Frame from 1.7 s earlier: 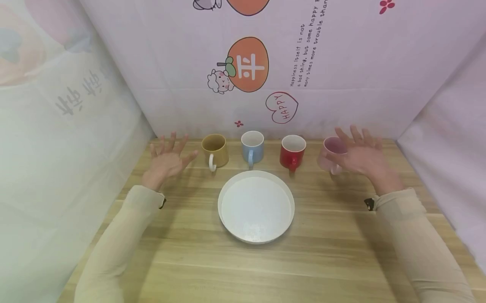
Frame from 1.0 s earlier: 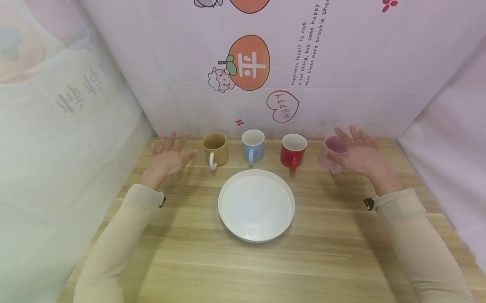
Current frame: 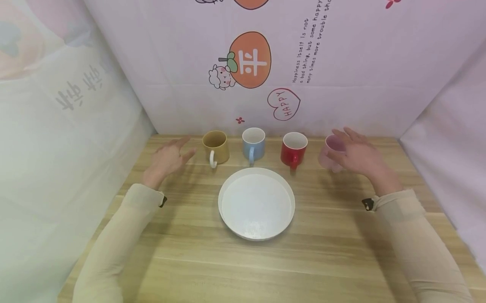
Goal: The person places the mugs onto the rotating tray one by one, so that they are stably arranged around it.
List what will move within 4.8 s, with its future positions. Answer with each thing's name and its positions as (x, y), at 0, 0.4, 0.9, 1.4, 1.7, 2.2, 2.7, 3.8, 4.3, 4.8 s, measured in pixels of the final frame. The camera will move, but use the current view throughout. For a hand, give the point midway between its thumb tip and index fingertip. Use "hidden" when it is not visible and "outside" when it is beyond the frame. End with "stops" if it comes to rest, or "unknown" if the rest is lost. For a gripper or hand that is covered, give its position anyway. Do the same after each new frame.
left hand: (198, 142) (198, 145) (198, 150) (200, 153) (202, 156) (203, 158) (204, 160) (208, 165) (209, 167) (211, 170)
right hand: (333, 139) (333, 140) (332, 143) (329, 144) (329, 143) (328, 145) (327, 149) (322, 155) (320, 156) (317, 156)

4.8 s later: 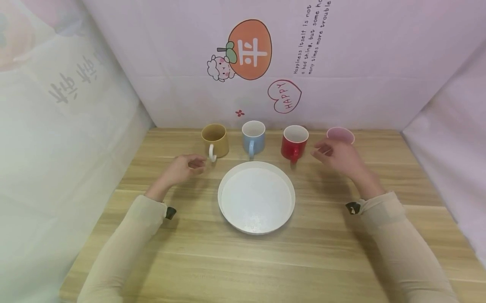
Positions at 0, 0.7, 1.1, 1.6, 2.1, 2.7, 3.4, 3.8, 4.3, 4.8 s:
left hand: (210, 164) (216, 170) (217, 171) (220, 174) (222, 176) (224, 179) (225, 181) stops
right hand: (319, 150) (314, 151) (313, 152) (312, 153) (311, 153) (309, 152) (303, 154) (301, 155) (301, 154) (305, 153)

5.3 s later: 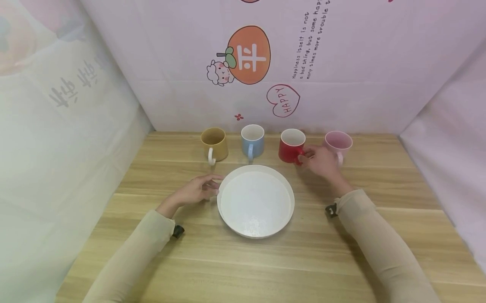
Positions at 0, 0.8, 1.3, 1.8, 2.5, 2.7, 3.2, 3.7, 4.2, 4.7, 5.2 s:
red mug: (292, 146) (291, 146) (291, 146) (291, 146) (291, 147) (290, 148) (287, 149) (280, 152) (271, 158) (261, 163) (254, 166)
right hand: (304, 156) (304, 156) (307, 156) (308, 155) (309, 157) (309, 158) (307, 161) (301, 164) (292, 169) (282, 174) (276, 176)

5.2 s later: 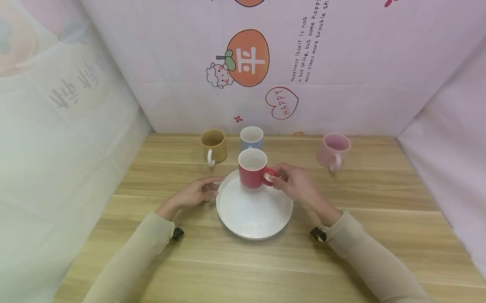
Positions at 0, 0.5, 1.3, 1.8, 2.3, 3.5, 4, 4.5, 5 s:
red mug: (253, 167) (249, 171) (242, 175) (239, 177) (238, 178) (238, 178) (239, 178) (238, 177) (234, 183)
right hand: (275, 177) (270, 181) (263, 184) (262, 186) (261, 185) (263, 174) (262, 170) (261, 165) (272, 162)

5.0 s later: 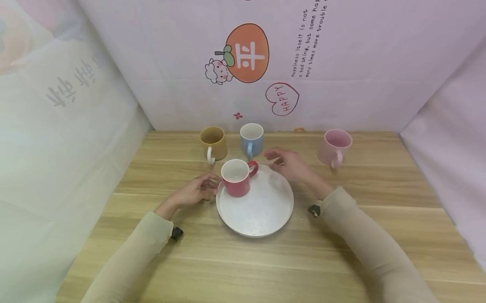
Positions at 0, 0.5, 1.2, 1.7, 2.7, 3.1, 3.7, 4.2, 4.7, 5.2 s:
right hand: (272, 160) (277, 159) (284, 157) (289, 156) (313, 151) (323, 151) (333, 152) (344, 153) (349, 154) (349, 157)

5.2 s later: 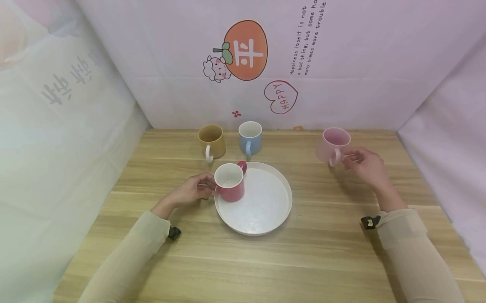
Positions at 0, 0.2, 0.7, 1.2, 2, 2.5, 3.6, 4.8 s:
pink mug: (333, 145) (333, 145) (333, 145) (334, 145) (334, 144) (334, 144) (322, 144) (308, 148)
right hand: (347, 155) (345, 157) (341, 157) (345, 155) (343, 156) (345, 155) (339, 153) (327, 159)

